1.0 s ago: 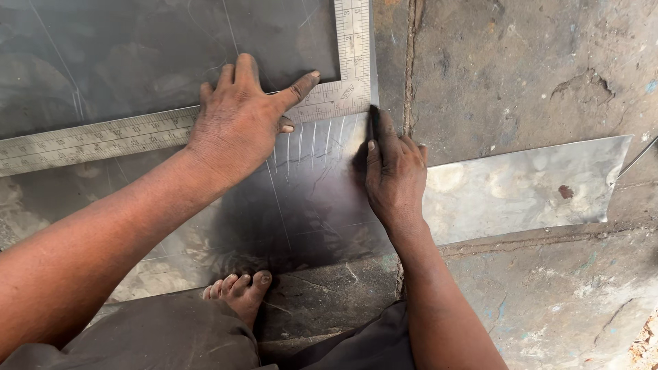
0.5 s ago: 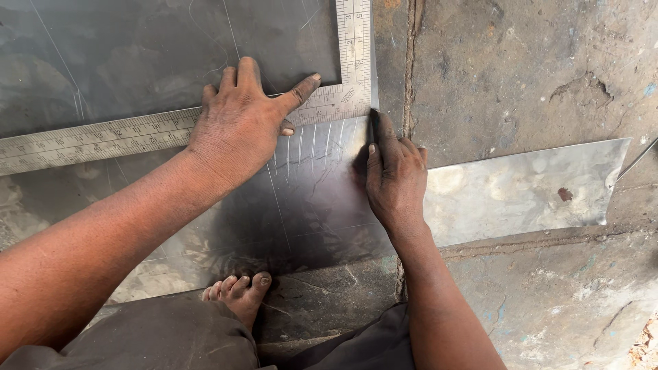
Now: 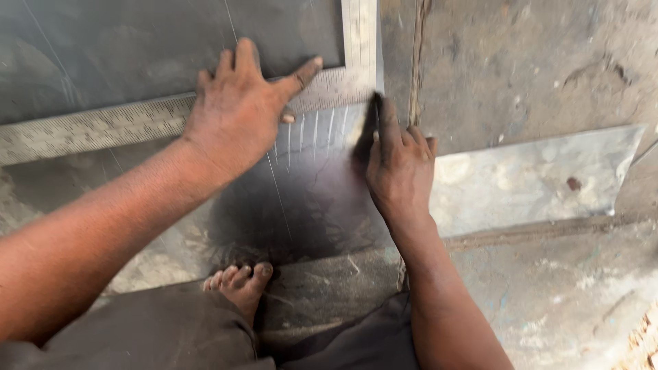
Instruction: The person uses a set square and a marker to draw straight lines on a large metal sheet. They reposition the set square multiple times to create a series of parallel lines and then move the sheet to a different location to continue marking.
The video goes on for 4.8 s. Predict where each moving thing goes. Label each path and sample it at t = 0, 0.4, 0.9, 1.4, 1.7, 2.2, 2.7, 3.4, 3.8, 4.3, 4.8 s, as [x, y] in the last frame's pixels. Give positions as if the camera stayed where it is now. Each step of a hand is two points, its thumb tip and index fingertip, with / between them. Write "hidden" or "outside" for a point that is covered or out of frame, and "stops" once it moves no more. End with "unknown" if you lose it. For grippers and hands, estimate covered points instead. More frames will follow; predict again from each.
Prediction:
steel L-shaped set square: [175, 115] [175, 112] [220, 86] [292, 80] [329, 22] [315, 83] [314, 111] [545, 111] [535, 127] stops
black marker: [375, 109] [384, 109] [355, 240] [367, 274] [354, 279] [330, 288] [376, 330] [388, 324] [395, 320] [354, 333] [333, 338]
left hand: [291, 118]/[314, 71] [290, 112]/[316, 63] [275, 128]/[300, 80] [299, 287]/[321, 282] [197, 318]/[193, 289] [14, 329]/outside [22, 338]/outside outside outside outside/[16, 342] outside/[10, 337]
right hand: [383, 139]/[390, 98] [387, 141]/[393, 94] [359, 263]/[368, 240] [376, 289]/[381, 254] [364, 288]/[373, 259] [312, 308]/[351, 285] [334, 328]/[356, 314] [433, 337]/[445, 328] [380, 326]/[405, 317] [338, 341]/[362, 330] [317, 347]/[341, 335]

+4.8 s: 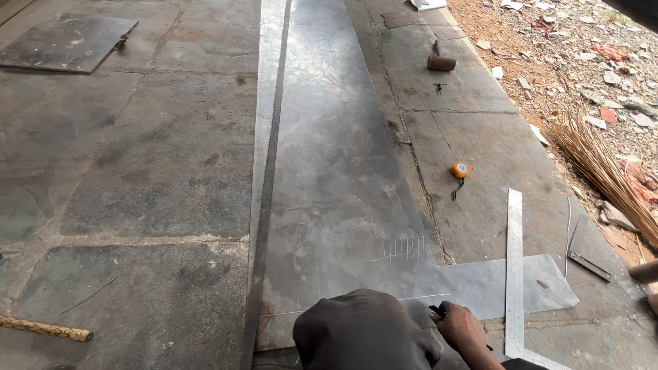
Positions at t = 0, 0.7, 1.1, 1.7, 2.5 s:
black marker: [438, 311] [453, 294] [436, 267] hidden hidden
long dark saw-blade strip: [270, 164] [371, 200] [396, 197] [370, 148] [363, 81]
left hand: [253, 313]/[247, 327] [388, 285]/[380, 291] [345, 253]/[339, 256] [325, 166]/[308, 156] [319, 168]/[305, 156]
right hand: [431, 314]/[442, 318] [444, 296]/[454, 298] [429, 273]/[434, 266] [375, 168]/[377, 156] [379, 140]/[388, 134]

